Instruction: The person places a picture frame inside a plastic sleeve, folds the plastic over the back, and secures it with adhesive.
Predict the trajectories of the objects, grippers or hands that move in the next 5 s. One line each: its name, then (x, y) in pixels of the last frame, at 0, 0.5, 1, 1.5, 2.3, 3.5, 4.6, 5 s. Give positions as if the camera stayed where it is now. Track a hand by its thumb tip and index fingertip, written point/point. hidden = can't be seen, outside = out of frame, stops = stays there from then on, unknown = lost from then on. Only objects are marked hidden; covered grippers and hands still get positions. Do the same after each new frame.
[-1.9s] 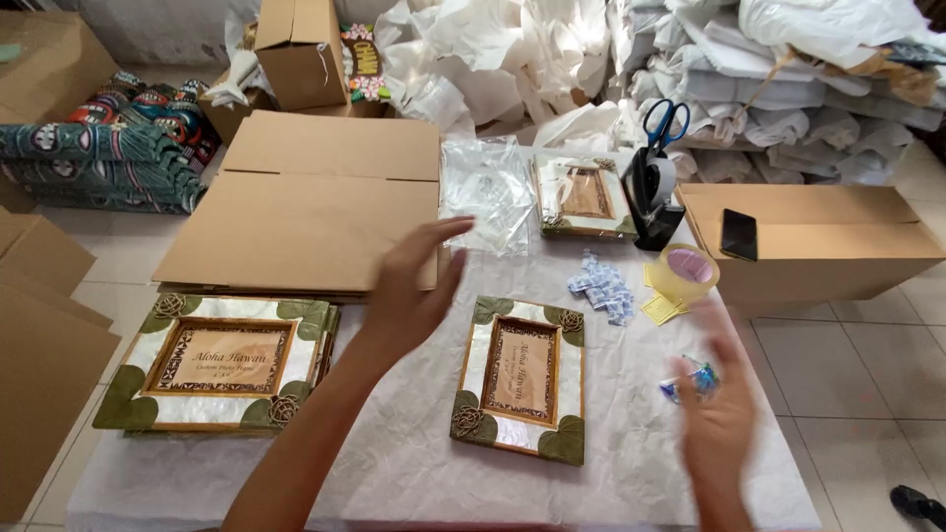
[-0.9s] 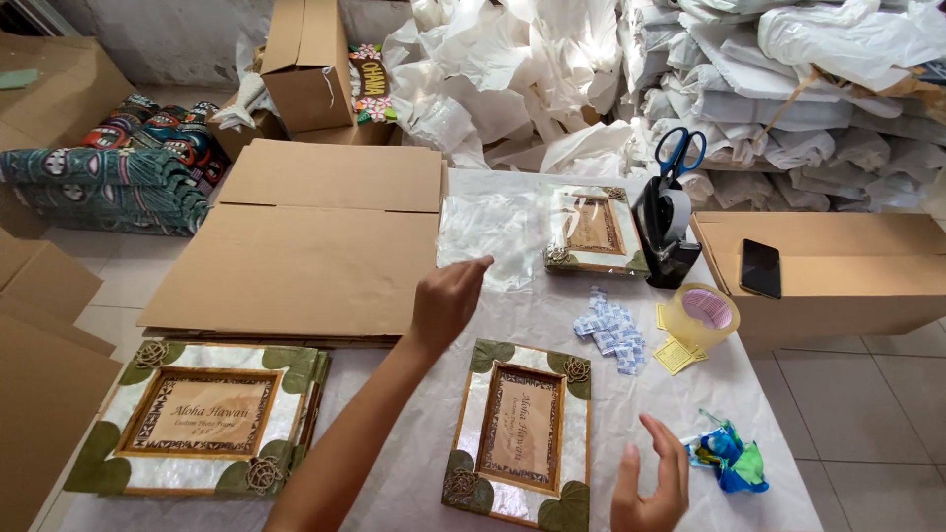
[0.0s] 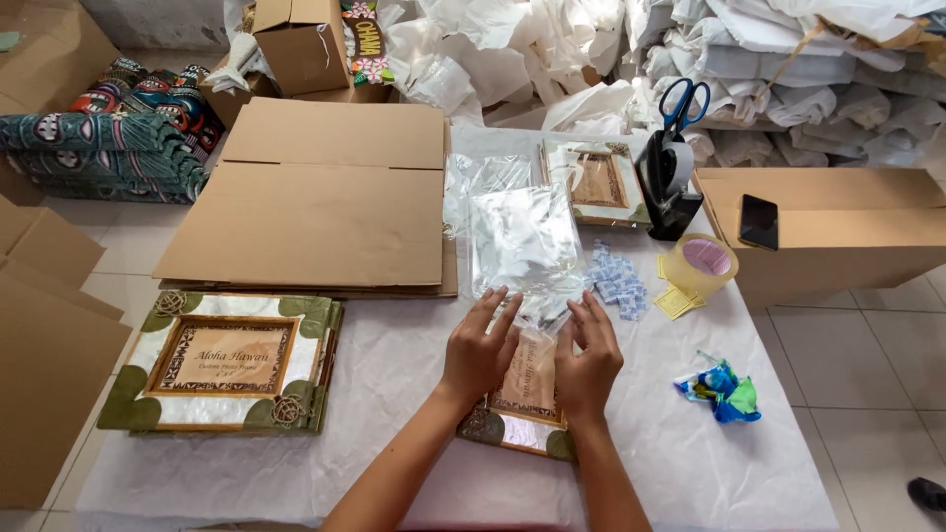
clear plastic sleeve: (523, 254) (511, 255) (521, 253) (515, 253) (510, 261) (514, 219) (534, 245) (523, 265)
left hand: (514, 326)/(523, 297) (509, 330)/(508, 302) (470, 317)/(491, 294) (461, 315)/(462, 282) (469, 313)/(448, 294) (553, 345)/(528, 291) (479, 343)/(498, 309) (515, 319)/(547, 300)
right hand: (571, 323)/(570, 300) (555, 327)/(566, 296) (592, 325)/(597, 295) (574, 323)/(577, 300) (565, 319)/(573, 307) (494, 282)/(471, 255) (546, 345)/(534, 324) (590, 429)/(591, 405)

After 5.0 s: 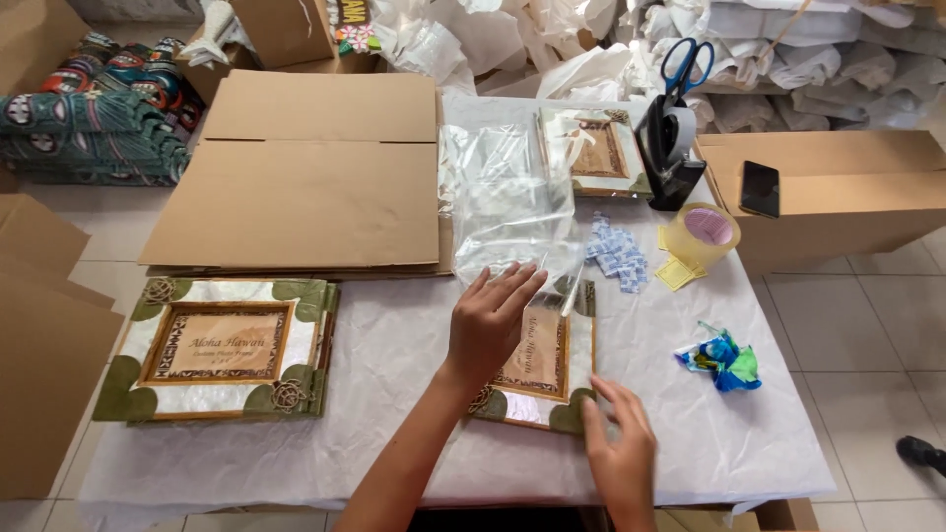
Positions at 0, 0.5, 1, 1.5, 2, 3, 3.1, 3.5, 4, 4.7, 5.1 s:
green and white picture frame: (535, 352) (532, 346) (528, 343) (549, 350) (584, 366) (577, 421) (581, 418) (612, 405) (616, 405) (614, 405) (601, 410)
clear plastic sleeve: (517, 239) (514, 228) (509, 222) (515, 222) (515, 224) (501, 225) (504, 226) (510, 236) (517, 238) (517, 243) (513, 254)
left hand: (510, 295)/(542, 275) (530, 306)/(545, 287) (510, 304)/(519, 277) (510, 292)/(522, 273) (500, 283)/(519, 268) (502, 304)/(530, 290) (490, 310)/(535, 291) (477, 325)/(528, 320) (502, 350)/(541, 335) (529, 344)/(482, 309) (527, 351)/(517, 335)
right hand: (589, 403)/(589, 379) (567, 402)/(590, 415) (549, 401)/(592, 416) (595, 409)/(603, 398) (637, 418)/(666, 395) (662, 429)/(653, 419) (666, 430)/(659, 422) (690, 438)/(680, 434) (694, 448)/(685, 440) (694, 455)/(686, 443) (684, 461)/(686, 449)

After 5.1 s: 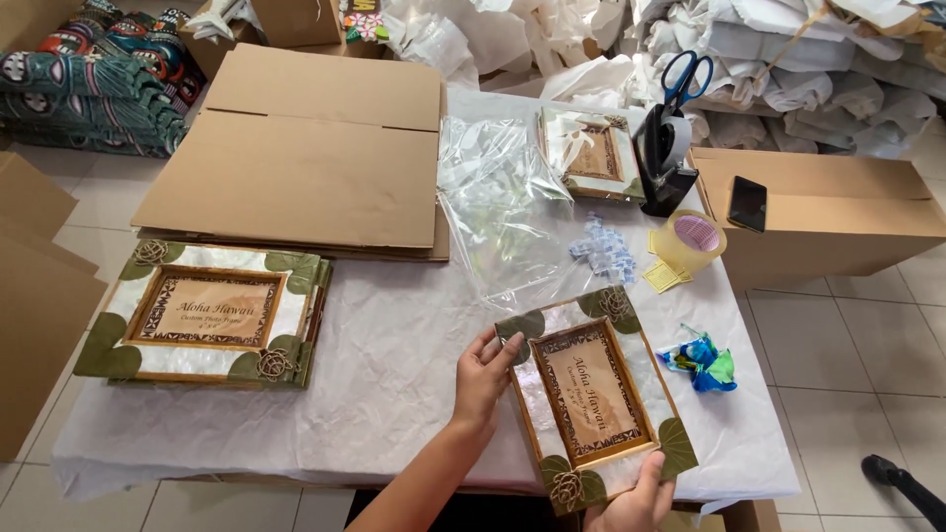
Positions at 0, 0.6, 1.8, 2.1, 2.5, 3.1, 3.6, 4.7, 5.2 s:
green and white picture frame: (588, 393) (572, 393) (565, 393) (564, 393) (567, 392) (564, 401) (591, 375) (577, 368) (522, 376)
clear plastic sleeve: (511, 244) (512, 238) (510, 252) (507, 256) (511, 245) (516, 223) (569, 216) (547, 130) (491, 211)
left hand: (519, 338)/(508, 323) (520, 347)/(507, 336) (494, 326)/(505, 327) (520, 338)/(519, 331) (526, 347)/(525, 338) (668, 373)/(651, 336) (512, 307)/(461, 270) (537, 287)/(504, 228) (458, 303)/(487, 295)
right hand: (661, 453)/(663, 443) (613, 447)/(594, 426) (617, 446)/(619, 432) (611, 448)/(618, 437) (613, 448)/(616, 448) (604, 459)/(600, 481) (633, 434)/(609, 415) (571, 447)/(605, 434) (519, 455)/(501, 409)

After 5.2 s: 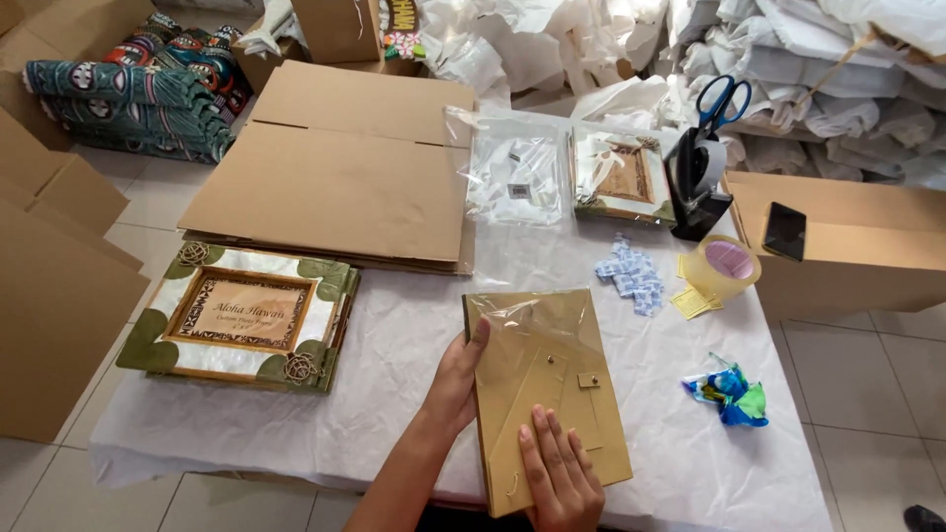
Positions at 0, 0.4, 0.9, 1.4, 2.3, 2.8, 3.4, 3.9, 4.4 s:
green and white picture frame: (544, 396) (533, 396) (520, 387) stops
clear plastic sleeve: (520, 229) (520, 248) (517, 257) stops
left hand: (483, 319)/(512, 312) (491, 353)/(496, 348) (497, 348)/(449, 313) (501, 353)/(488, 349) (504, 333)/(497, 342) (501, 341)/(496, 348) (497, 358)/(488, 360) (494, 374)/(488, 369) (550, 340)/(554, 296)
right hand: (538, 478)/(522, 429) (518, 469)/(504, 418) (544, 369)/(549, 340) (542, 345)/(539, 337) (520, 378)/(516, 353) (516, 370)/(512, 341) (524, 360)/(533, 346) (531, 380)/(539, 352) (560, 393)/(555, 379)

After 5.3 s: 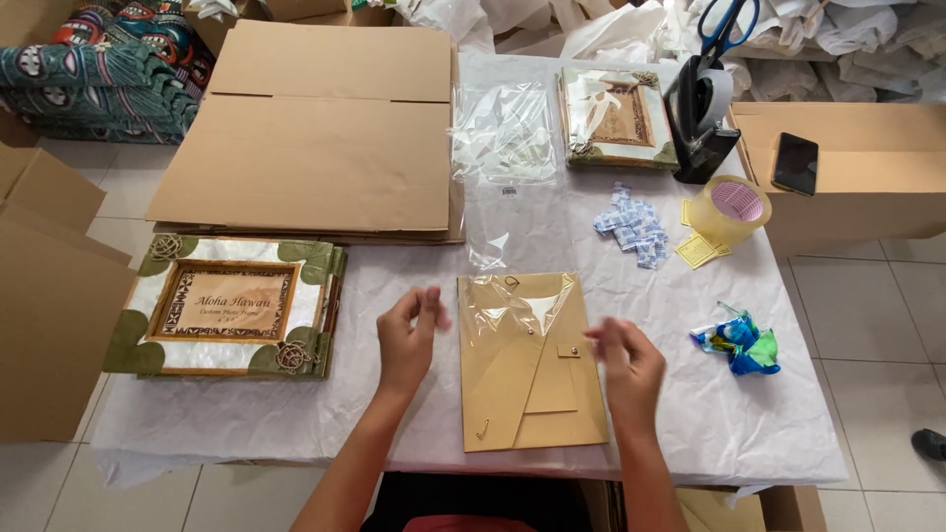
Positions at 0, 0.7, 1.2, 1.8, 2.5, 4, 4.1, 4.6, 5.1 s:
green and white picture frame: (529, 361) (529, 361) (529, 361) (533, 357) (533, 341) (542, 302) (544, 302) (549, 310) (553, 313)
clear plastic sleeve: (513, 225) (511, 226) (510, 227) (515, 225) (510, 201) (570, 159) (593, 157) (598, 212) (597, 223)
left hand: (441, 292)/(444, 313) (479, 341)/(480, 330) (436, 323)/(431, 301) (475, 307)/(456, 289) (467, 287)/(486, 286) (465, 276)/(495, 273) (466, 285)/(491, 276) (450, 307)/(468, 304) (448, 320)/(476, 314)
right hand: (601, 324)/(583, 329) (539, 315)/(524, 299) (578, 373)/(569, 338) (549, 452)/(581, 390) (577, 422)/(575, 391) (637, 286)/(634, 261) (631, 295)/(633, 275) (614, 330)/(615, 310) (613, 338)/(610, 320)

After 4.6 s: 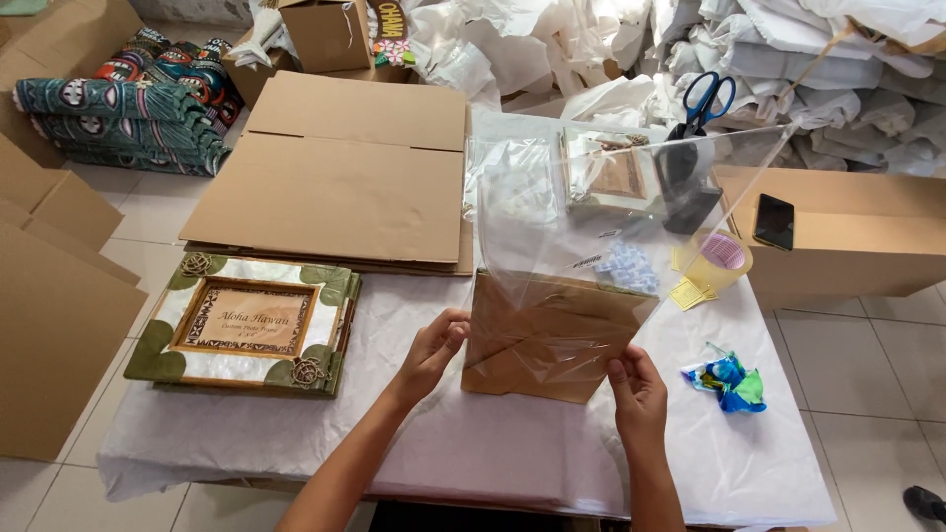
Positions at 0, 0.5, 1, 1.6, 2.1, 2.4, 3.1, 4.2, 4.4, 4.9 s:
green and white picture frame: (551, 337) (556, 340) (556, 343) (562, 340) (564, 340) (565, 341) (549, 338) (538, 355) stops
clear plastic sleeve: (599, 248) (597, 259) (598, 266) (606, 255) (600, 267) (591, 280) (555, 254) (530, 290) stops
left hand: (460, 330)/(476, 330) (459, 341)/(484, 339) (484, 297)/(489, 252) (495, 306)/(495, 280) (486, 307)/(483, 327) (479, 313)/(478, 335) (491, 301)/(476, 325) (476, 307)/(487, 317) (479, 304)/(494, 306) (483, 309)/(494, 317)
right hand: (611, 361)/(612, 342) (610, 368)/(607, 352) (611, 371)/(606, 354) (613, 376)/(609, 362) (606, 380)/(603, 366) (600, 385)/(597, 374) (607, 311)/(653, 252) (686, 359)/(669, 331) (586, 458)/(584, 435) (561, 447)/(563, 432)

